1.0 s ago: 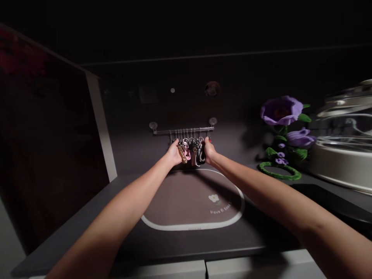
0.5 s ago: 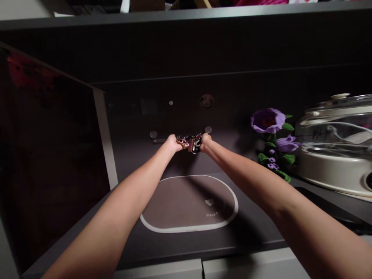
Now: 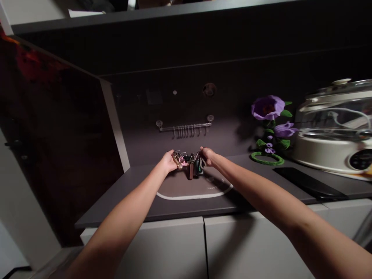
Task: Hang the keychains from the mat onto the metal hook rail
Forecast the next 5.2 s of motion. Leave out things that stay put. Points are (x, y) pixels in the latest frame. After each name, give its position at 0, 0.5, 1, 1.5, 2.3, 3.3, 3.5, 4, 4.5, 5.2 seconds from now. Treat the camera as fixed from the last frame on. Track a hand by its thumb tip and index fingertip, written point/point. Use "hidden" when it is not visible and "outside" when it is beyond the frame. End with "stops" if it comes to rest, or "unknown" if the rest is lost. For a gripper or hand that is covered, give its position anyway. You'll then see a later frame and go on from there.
bunch of keychains: (191, 164) (190, 174) (183, 186) stops
small dark key on a ring: hidden hidden hidden hidden (159, 174) (163, 171) (163, 172) (164, 170) (166, 166) (167, 163)
keychain with tan patterned strap: (177, 161) (166, 180) stops
keychain with pink loop: (183, 162) (168, 175) stops
left hand: (175, 151)/(181, 151) (165, 167)/(166, 162) (166, 161)/(162, 166) (151, 163)/(153, 184) (165, 155)/(163, 161) (162, 172)/(166, 171) (162, 171)/(165, 171) (163, 167)/(164, 169) (164, 161)/(165, 163) (166, 158)/(166, 159)
right hand: (200, 147)/(198, 151) (209, 161)/(210, 162) (189, 166)/(191, 169) (200, 158)/(201, 178) (176, 153)/(176, 160) (170, 164)/(168, 164) (170, 165)/(168, 165) (170, 164)/(168, 165) (168, 163)/(166, 162) (168, 159)/(168, 161)

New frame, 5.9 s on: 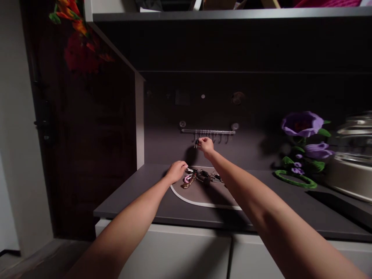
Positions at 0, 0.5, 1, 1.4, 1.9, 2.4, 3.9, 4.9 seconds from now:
small dark key on a ring: (191, 153) (194, 145) (196, 146) (195, 148) (194, 145) stops
keychain with tan patterned strap: (187, 184) (187, 184) (187, 184) (187, 184) (187, 184) (187, 184) (193, 176) (197, 170)
left hand: (187, 165)/(188, 169) (187, 167)/(189, 170) (186, 166)/(188, 170) (188, 167)/(190, 169) (192, 169)/(192, 171) (197, 168)/(193, 173) (198, 159)/(195, 160) (195, 157)/(195, 158)

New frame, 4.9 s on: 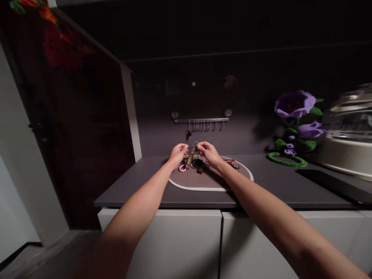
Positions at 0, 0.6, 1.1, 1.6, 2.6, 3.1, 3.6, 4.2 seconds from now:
keychain with tan patterned strap: (190, 158) (192, 139) stops
left hand: (188, 145)/(188, 147) (185, 149)/(187, 150) (183, 148)/(185, 150) (183, 150)/(185, 152) (185, 154)/(188, 155) (190, 165)/(191, 165) (189, 162)/(190, 164) (190, 154)/(188, 154)
right hand: (196, 145)/(198, 146) (197, 128)/(197, 130) unknown

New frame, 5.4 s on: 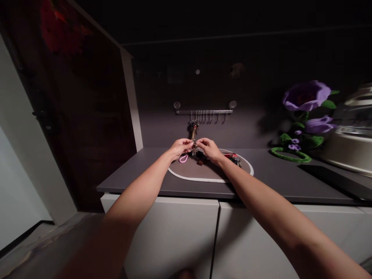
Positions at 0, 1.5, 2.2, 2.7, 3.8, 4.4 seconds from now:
metal keys on a ring: (194, 148) hidden (200, 127) stops
black-headed key on a ring: hidden (193, 155) (193, 155) (193, 155) (192, 153) (192, 146)

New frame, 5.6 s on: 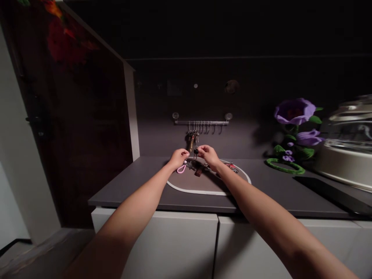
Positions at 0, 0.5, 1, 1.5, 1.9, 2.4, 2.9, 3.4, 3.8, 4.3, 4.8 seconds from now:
black-headed key on a ring: (196, 153) (201, 135) stops
left hand: (189, 154)/(190, 155) (189, 158)/(191, 160) (189, 158)/(190, 160) (187, 157)/(189, 159) (186, 157)/(189, 158) (186, 157)/(188, 158) (188, 163)/(188, 163) (186, 163)/(186, 164) (184, 159)/(185, 161) (185, 155)/(186, 157) (185, 150)/(186, 151)
right hand: (196, 147)/(198, 149) (202, 131)/(201, 132) (201, 130)/(200, 131) (200, 132)/(200, 133) (200, 134)/(199, 134) (197, 148)/(196, 146) (195, 160)/(193, 160) (193, 161)/(192, 160) (193, 161)/(192, 161) (192, 160)/(191, 159) (191, 157)/(189, 157)

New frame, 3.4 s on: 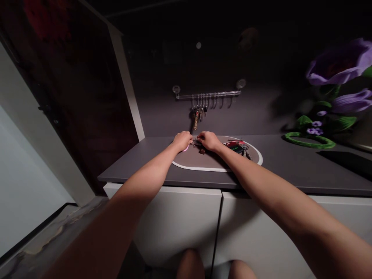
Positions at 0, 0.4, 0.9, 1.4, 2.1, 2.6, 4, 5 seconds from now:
keychain with pink loop: (187, 147) (185, 147) (184, 146) (184, 142) (185, 140) (195, 138) (194, 139) (191, 136)
left hand: (192, 141)/(192, 143) (189, 137)/(190, 140) (190, 134)/(191, 136) (190, 128)/(190, 129) (187, 124)/(186, 123) (189, 126)/(189, 127) (202, 138)/(201, 132) (197, 128)/(197, 130)
right hand: (199, 139)/(197, 139) (199, 139)/(197, 139) (197, 138)/(196, 138) (195, 135)/(194, 135) (193, 133)/(193, 132) (196, 128)/(196, 129) (196, 127)/(195, 128) (200, 122)/(202, 126)

